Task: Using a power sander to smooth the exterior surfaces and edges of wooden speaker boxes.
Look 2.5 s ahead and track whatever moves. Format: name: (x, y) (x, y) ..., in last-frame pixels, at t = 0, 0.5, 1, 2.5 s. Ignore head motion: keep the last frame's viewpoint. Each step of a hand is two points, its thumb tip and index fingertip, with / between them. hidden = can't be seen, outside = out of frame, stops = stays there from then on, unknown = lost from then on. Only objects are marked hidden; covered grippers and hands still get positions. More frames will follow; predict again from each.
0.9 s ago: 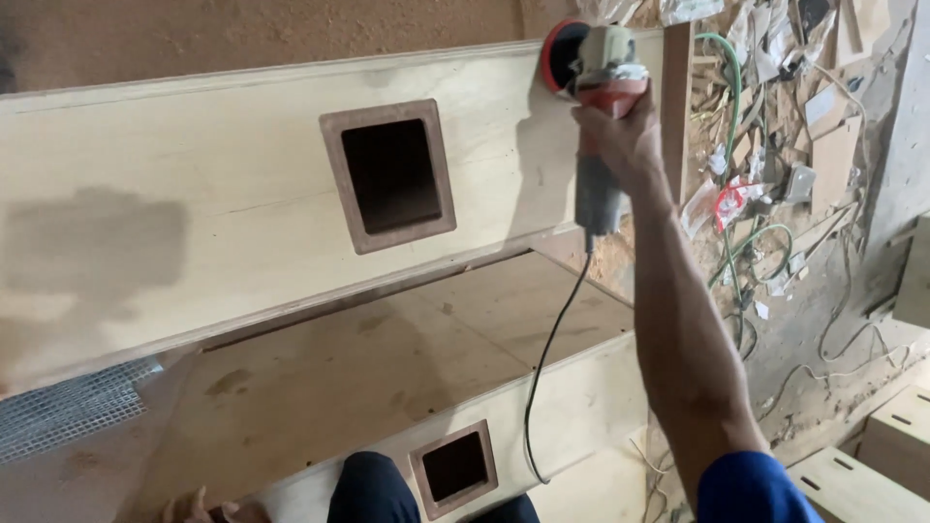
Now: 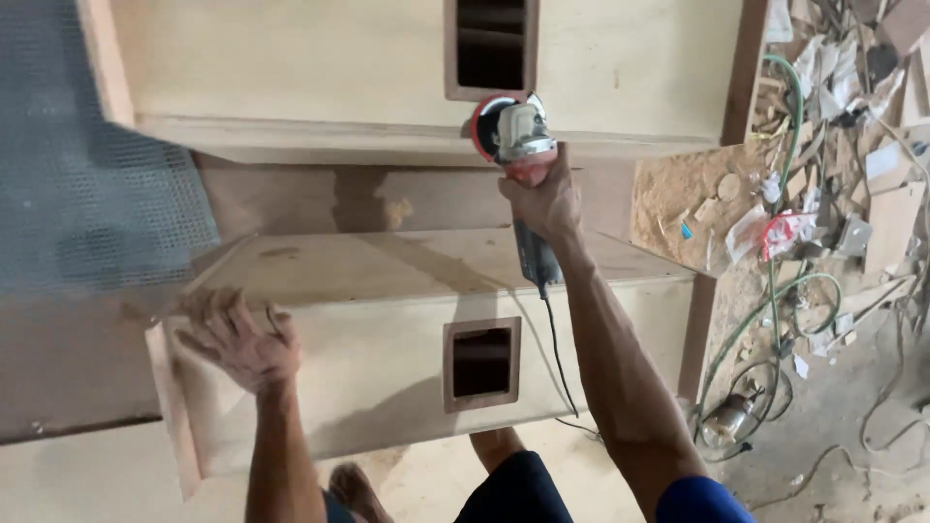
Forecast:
red and black power sander: (527, 171) (359, 306) outside hidden
left hand: (272, 306)/(243, 294) (344, 426)/(359, 397) outside (623, 394)/(621, 363)
right hand: (507, 185)/(540, 158) (313, 338)/(349, 304) outside/(528, 522) unknown

